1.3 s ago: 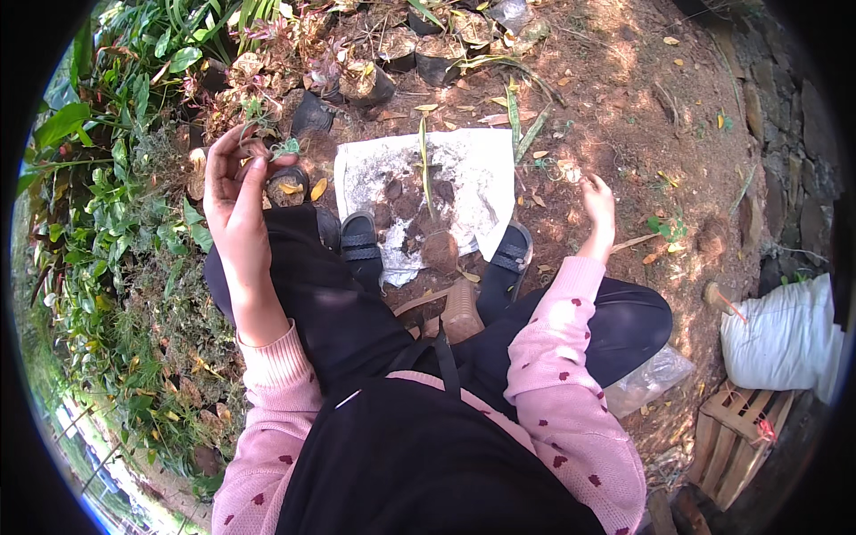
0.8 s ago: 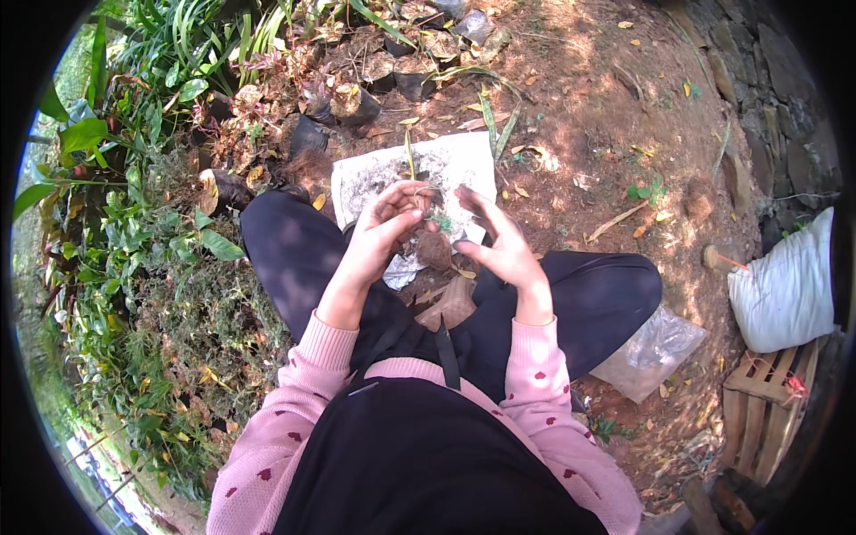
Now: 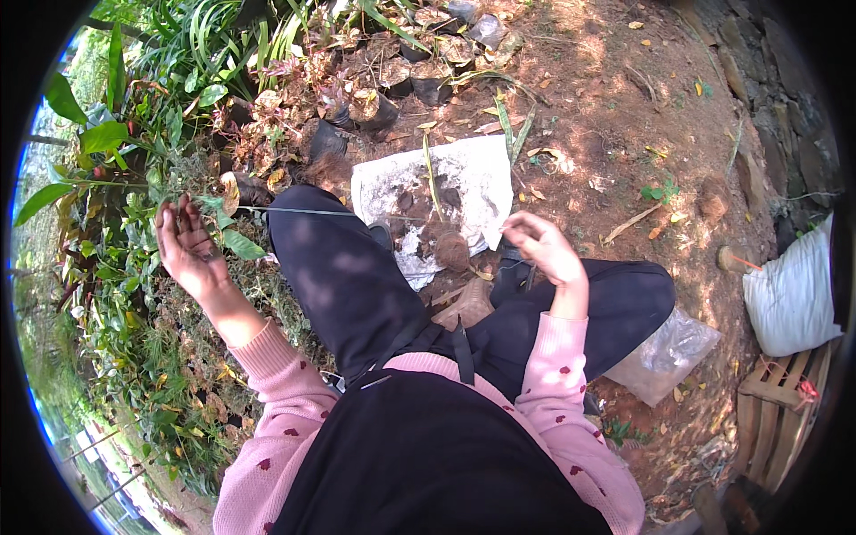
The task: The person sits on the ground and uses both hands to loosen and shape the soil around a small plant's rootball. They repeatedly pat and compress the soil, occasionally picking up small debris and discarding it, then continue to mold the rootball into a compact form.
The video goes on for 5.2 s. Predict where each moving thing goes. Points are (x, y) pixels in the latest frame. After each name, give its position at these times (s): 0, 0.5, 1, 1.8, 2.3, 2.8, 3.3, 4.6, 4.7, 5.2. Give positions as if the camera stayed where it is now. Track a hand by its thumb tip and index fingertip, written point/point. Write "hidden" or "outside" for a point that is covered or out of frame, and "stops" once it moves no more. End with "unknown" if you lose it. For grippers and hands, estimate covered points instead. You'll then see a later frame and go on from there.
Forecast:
small bundle of green twine: (209, 254) (188, 237) (433, 232) (453, 233) (517, 207) (455, 216) (448, 226) (375, 211) (374, 208) (412, 219)
left hand: (167, 220)/(167, 204) (164, 204)/(167, 191) (422, 220)/(426, 216) (380, 222)/(382, 220) (366, 216)/(369, 212) (418, 228)/(421, 219) (436, 228)/(439, 225) (360, 211)/(361, 210) (360, 209)/(361, 208) (402, 212)/(403, 209)
right hand: (511, 230)/(503, 228) (598, 214)/(602, 210) (431, 240)/(435, 224) (451, 239)/(458, 231) (513, 211)/(517, 207) (461, 219)/(462, 214) (450, 233)/(453, 229) (456, 259)/(452, 249) (446, 269)/(441, 257) (457, 241)/(458, 222)

